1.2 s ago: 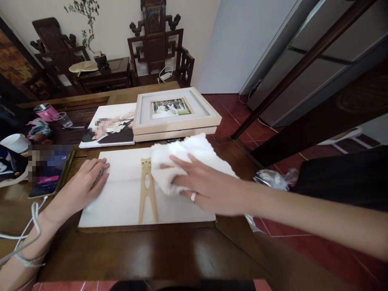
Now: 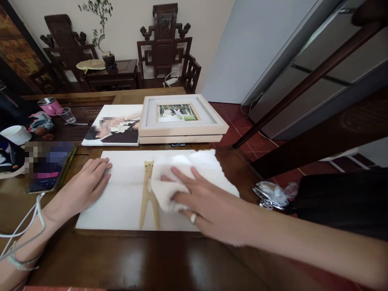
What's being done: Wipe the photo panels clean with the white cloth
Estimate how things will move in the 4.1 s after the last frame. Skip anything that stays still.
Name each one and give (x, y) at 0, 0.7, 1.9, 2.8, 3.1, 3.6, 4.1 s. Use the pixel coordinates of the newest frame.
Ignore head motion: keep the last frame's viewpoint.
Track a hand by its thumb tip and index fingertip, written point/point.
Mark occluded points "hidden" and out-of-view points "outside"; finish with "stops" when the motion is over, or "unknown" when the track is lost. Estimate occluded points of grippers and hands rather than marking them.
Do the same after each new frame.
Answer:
white cloth: (189, 179) (166, 167) (148, 218) (169, 195) (169, 191) (180, 166) (177, 206)
right hand: (187, 213)/(170, 212) (156, 199)/(143, 194) (135, 274)/(131, 264) (163, 240)/(151, 228) (165, 237)/(152, 225) (178, 200)/(164, 194) (176, 245)/(164, 238)

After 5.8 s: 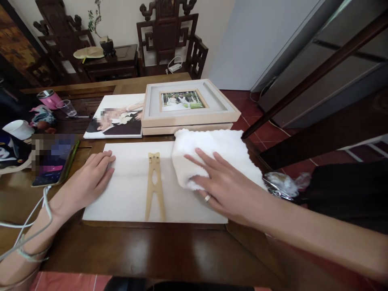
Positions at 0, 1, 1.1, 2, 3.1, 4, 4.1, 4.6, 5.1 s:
white cloth: (212, 162) (175, 155) (167, 154) (170, 159) (156, 214) (160, 168) (163, 155) (149, 200) (148, 196)
left hand: (114, 171)/(117, 161) (116, 168)/(117, 160) (116, 168)/(117, 160) (113, 171)/(118, 161) (113, 171)/(116, 161) (112, 172)/(116, 161) (113, 172)/(116, 161) (106, 174)/(114, 161) (108, 174)/(115, 161)
right hand: (201, 189)/(188, 184) (160, 175)/(156, 180) (153, 174)/(151, 179) (153, 181)/(145, 175) (148, 266)/(141, 253) (155, 198)/(141, 194) (155, 185)/(140, 179) (146, 249)/(132, 239) (146, 241)/(131, 229)

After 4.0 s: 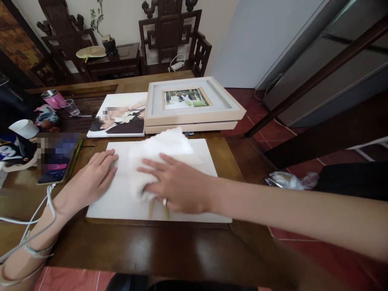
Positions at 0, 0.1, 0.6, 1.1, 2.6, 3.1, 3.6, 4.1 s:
white cloth: (164, 166) (167, 153) (152, 197) (152, 194) (155, 181) (155, 179) (148, 221) (161, 193)
right hand: (158, 196)/(144, 192) (159, 183)/(144, 177) (151, 246)/(136, 236) (150, 238)/(136, 226) (149, 225)/(137, 213) (148, 218)/(136, 211) (117, 257)/(120, 237) (141, 230)/(136, 218)

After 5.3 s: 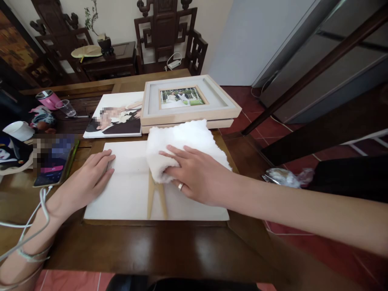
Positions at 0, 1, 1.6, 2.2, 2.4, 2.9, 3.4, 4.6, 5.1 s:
white cloth: (185, 152) (189, 200) (197, 179) (190, 164) (191, 173) (193, 164) (199, 226) (203, 231) (201, 231)
right hand: (176, 182)/(164, 176) (178, 244)/(168, 231) (178, 218)/(174, 212) (183, 201)/(171, 193) (182, 214)/(170, 205) (186, 204)/(174, 195) (177, 262)/(185, 254) (164, 270)/(166, 233) (173, 269)/(169, 246)

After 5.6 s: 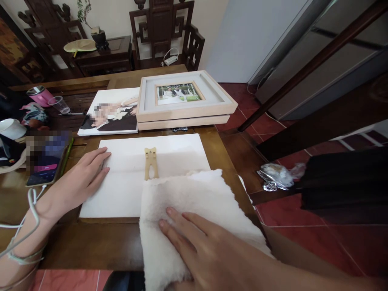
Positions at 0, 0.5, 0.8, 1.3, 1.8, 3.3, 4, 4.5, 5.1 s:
white cloth: (195, 228) (194, 228) (187, 177) (185, 181) (191, 222) (193, 177) (156, 152) (152, 191) (148, 205)
right hand: (167, 264)/(163, 242) (169, 268)/(175, 259) (178, 220)/(170, 212) (178, 220)/(169, 211) (173, 266)/(177, 262) (184, 219)/(163, 201) (147, 188)/(134, 181) (133, 227)/(130, 216) (122, 245)/(122, 224)

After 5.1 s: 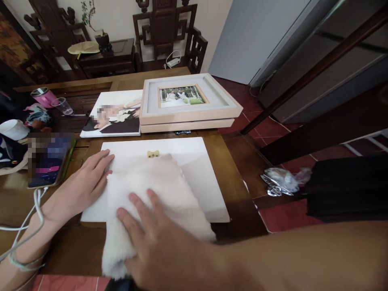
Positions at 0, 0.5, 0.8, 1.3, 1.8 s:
white cloth: (152, 212) (135, 190) (139, 191) (135, 147) (208, 169)
left hand: (110, 174)/(116, 156) (103, 158)/(105, 143) (105, 159)/(108, 150) (105, 168)/(105, 173) (109, 168)/(108, 162)
right hand: (125, 254)/(124, 231) (123, 232)/(120, 228) (140, 235)/(130, 228) (126, 170)/(117, 170) (203, 209)/(186, 209)

